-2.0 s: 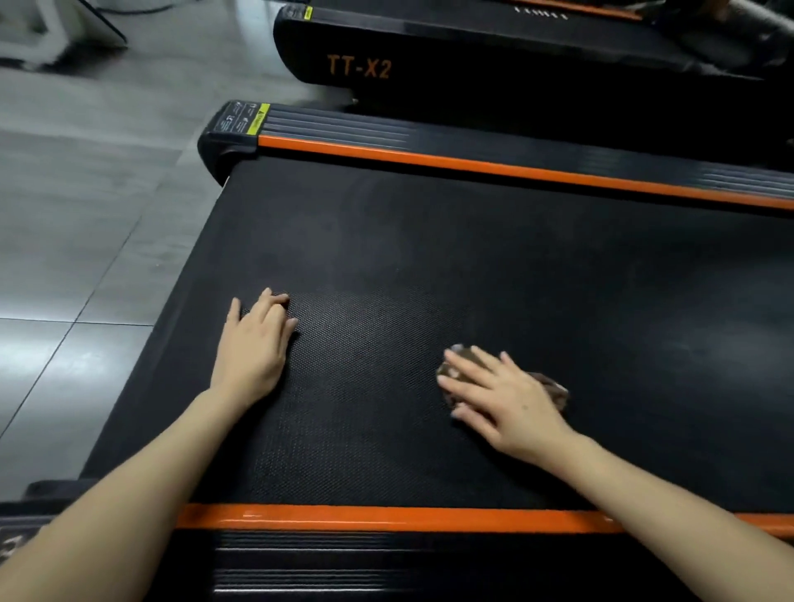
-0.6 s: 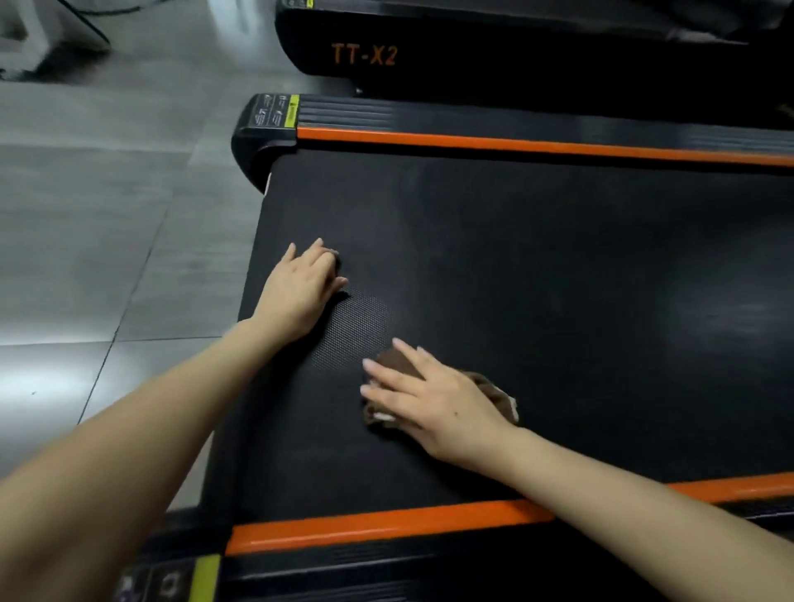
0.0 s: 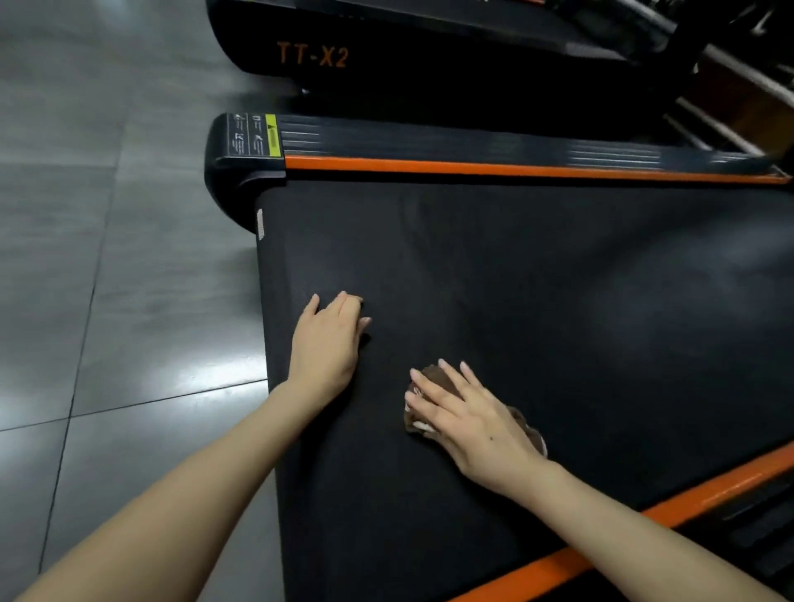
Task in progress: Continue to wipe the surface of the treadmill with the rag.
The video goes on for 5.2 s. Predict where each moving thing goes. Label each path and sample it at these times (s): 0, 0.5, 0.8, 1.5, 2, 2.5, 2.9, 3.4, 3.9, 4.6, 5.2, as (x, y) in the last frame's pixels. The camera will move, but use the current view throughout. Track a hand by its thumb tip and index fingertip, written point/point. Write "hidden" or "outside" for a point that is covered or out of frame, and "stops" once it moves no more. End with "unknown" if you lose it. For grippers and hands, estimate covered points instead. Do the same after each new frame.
brown rag with white trim: (464, 412) (435, 353) (434, 277) (424, 211) (395, 206) (405, 275) (434, 313) (469, 441) (432, 392) (391, 263) (356, 231)
left hand: (359, 315)/(352, 307) (339, 272)/(331, 263) (342, 276)/(335, 263) (343, 266)/(339, 277) (345, 265)/(339, 272) (339, 269)/(334, 265) (339, 264)/(335, 254) (267, 360)/(264, 359) (308, 340)/(277, 309) (303, 274)/(274, 250) (301, 275)/(274, 252)
right hand: (425, 425)/(411, 395) (396, 357)/(389, 336) (405, 266)/(402, 248) (396, 197)/(401, 190) (365, 194)/(369, 187) (371, 282)/(368, 270) (403, 304)/(397, 281) (458, 463)/(436, 434) (411, 391)/(392, 362) (359, 244)/(360, 232) (318, 217)/(321, 207)

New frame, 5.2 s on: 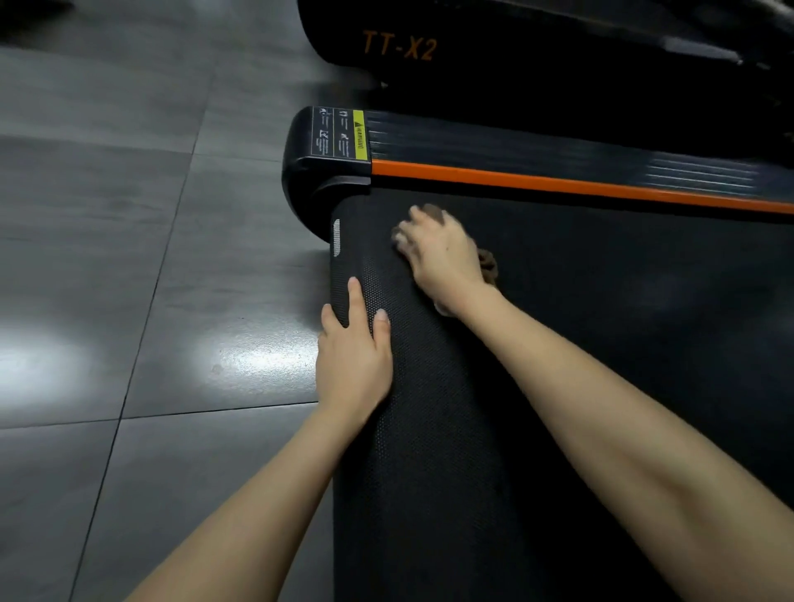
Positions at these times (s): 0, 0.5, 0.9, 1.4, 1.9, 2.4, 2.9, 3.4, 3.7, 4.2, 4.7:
brown rag with white trim: (443, 254) (453, 230) (427, 321) (439, 406) (549, 588) (445, 535) (378, 367) (370, 235) (390, 281) outside outside
left hand: (381, 307)/(351, 275) (379, 306)/(351, 274) (371, 306)/(352, 274) (350, 337)/(336, 310) (373, 443)/(351, 385) (367, 459)/(347, 398) (329, 397)/(345, 373) (370, 371)/(339, 332) (364, 367)/(336, 332) (397, 370)/(343, 352) (396, 387)/(345, 349)
right hand: (402, 235)/(404, 223) (425, 206)/(423, 193) (420, 339)/(403, 325) (417, 421)/(397, 401) outside/(502, 586) (438, 555)/(406, 534) (374, 378)/(347, 372) (360, 218)/(347, 213) (364, 285)/(359, 284) outside outside

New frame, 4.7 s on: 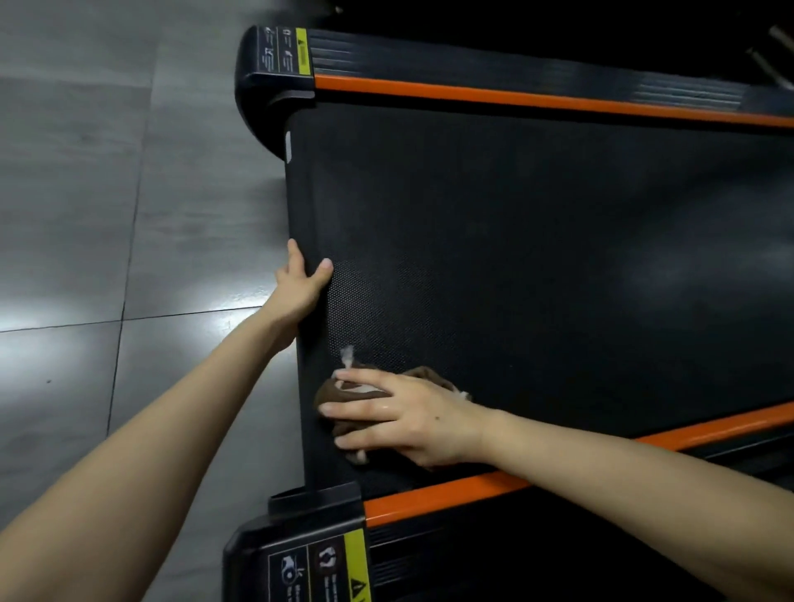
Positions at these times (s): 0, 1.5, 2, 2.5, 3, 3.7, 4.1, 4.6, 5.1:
brown rag with white trim: (378, 407) (304, 391) hidden hidden outside outside outside outside outside
left hand: (338, 257)/(300, 238) (160, 415)/(136, 359) unknown
right hand: (370, 423)/(341, 424) (296, 332)/(268, 327) unknown

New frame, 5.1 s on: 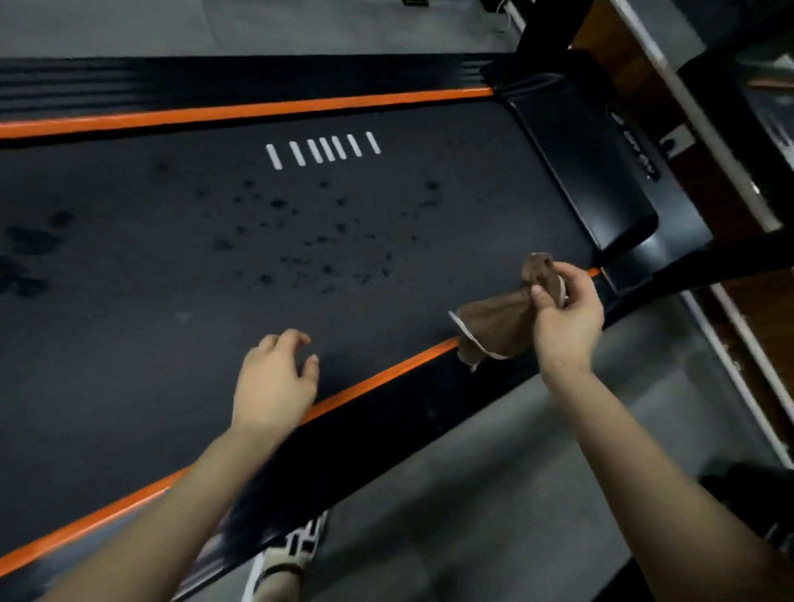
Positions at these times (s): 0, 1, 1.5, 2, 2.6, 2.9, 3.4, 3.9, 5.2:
brown rag with white trim: (506, 317) (513, 236) (517, 227) (569, 224) (539, 187) (513, 221) (497, 199) (533, 194) (511, 138)
left hand: (311, 356)/(304, 339) (440, 270)/(423, 250) (483, 247)/(475, 222) (502, 253)/(487, 226) (489, 219)/(471, 194) (485, 217)/(470, 196) (481, 199)/(461, 178) (478, 190)/(460, 168) (484, 174)/(465, 152)
right hand: (533, 290)/(543, 267) (518, 246)/(510, 225) (511, 232)/(508, 217) (566, 227)/(565, 212) (535, 185)/(531, 179) (514, 233)/(504, 215) (497, 217)/(485, 203) (534, 209)/(526, 190) (512, 134)/(506, 122)

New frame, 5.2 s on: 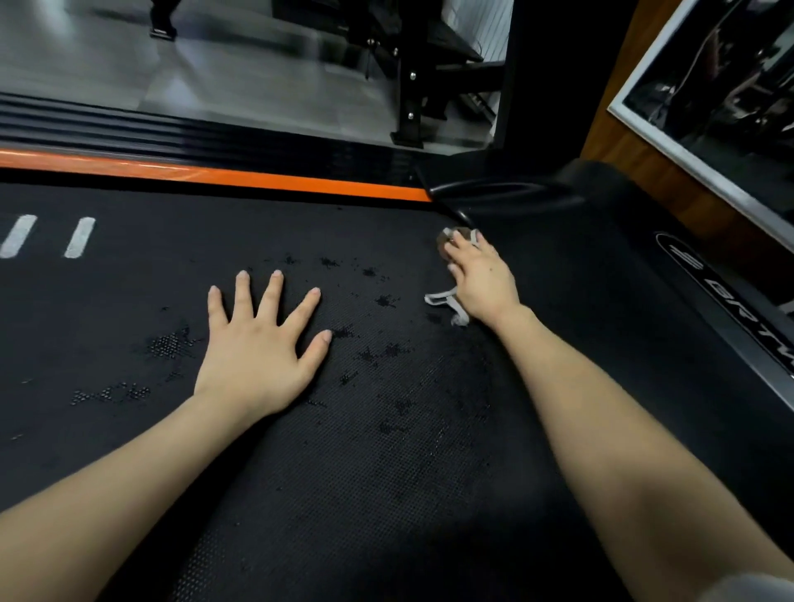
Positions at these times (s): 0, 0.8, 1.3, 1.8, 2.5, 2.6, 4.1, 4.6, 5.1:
brown rag with white trim: (457, 271) (412, 328) (411, 272) (375, 249) (448, 236) (451, 239) (421, 485) (559, 460) outside
left hand: (329, 330)/(315, 279) (328, 329)/(315, 280) (327, 329)/(316, 277) (327, 327)/(316, 277) (325, 327)/(317, 275) (327, 327)/(317, 275) (314, 473)/(312, 396) (315, 470)/(311, 395) (319, 465)/(314, 396)
right hand: (455, 263)/(448, 242) (404, 346)/(387, 327) (397, 279)/(389, 244) (372, 246)/(368, 220) (448, 249)/(437, 222) (456, 250)/(438, 227) (413, 512)/(404, 478) (547, 461)/(536, 416) outside/(503, 562)

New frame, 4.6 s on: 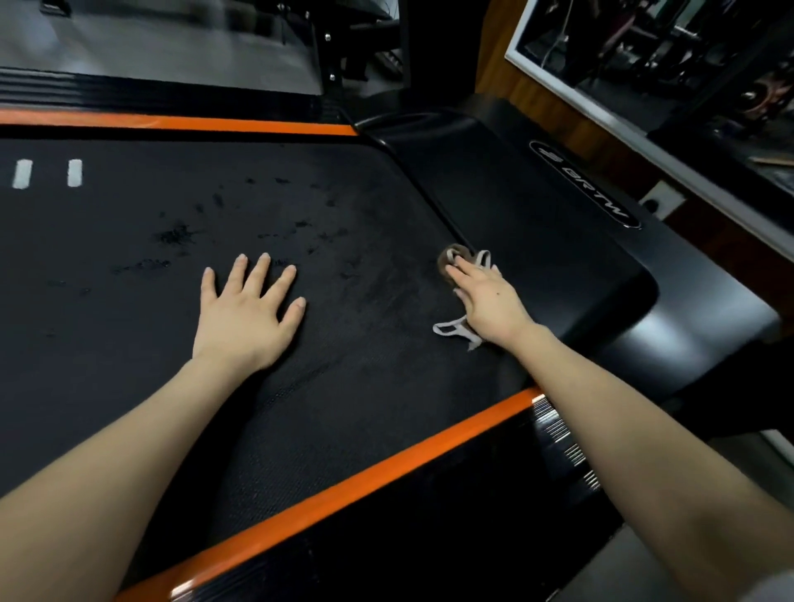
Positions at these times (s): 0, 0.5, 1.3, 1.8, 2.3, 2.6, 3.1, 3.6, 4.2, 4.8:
brown rag with white trim: (466, 288) (460, 357) (398, 348) (390, 280) (360, 312) (336, 328) (317, 295) (316, 240) (296, 268) (311, 216)
left hand: (301, 296)/(289, 260) (303, 295)/(291, 262) (267, 304)/(272, 280) (268, 305)/(274, 279) (265, 304)/(272, 280) (261, 303)/(262, 272) (235, 262)/(235, 242) (228, 238)/(229, 219) (228, 247)/(226, 231) (228, 248)/(226, 234)
right hand: (458, 289)/(449, 265) (446, 376)/(433, 341) (367, 354)/(377, 308) (355, 267)/(353, 248) (336, 303)/(322, 286) (312, 344)/(301, 330) (294, 305)/(283, 294) (295, 247)/(285, 232) (269, 289)/(259, 279) (293, 214)/(292, 216)

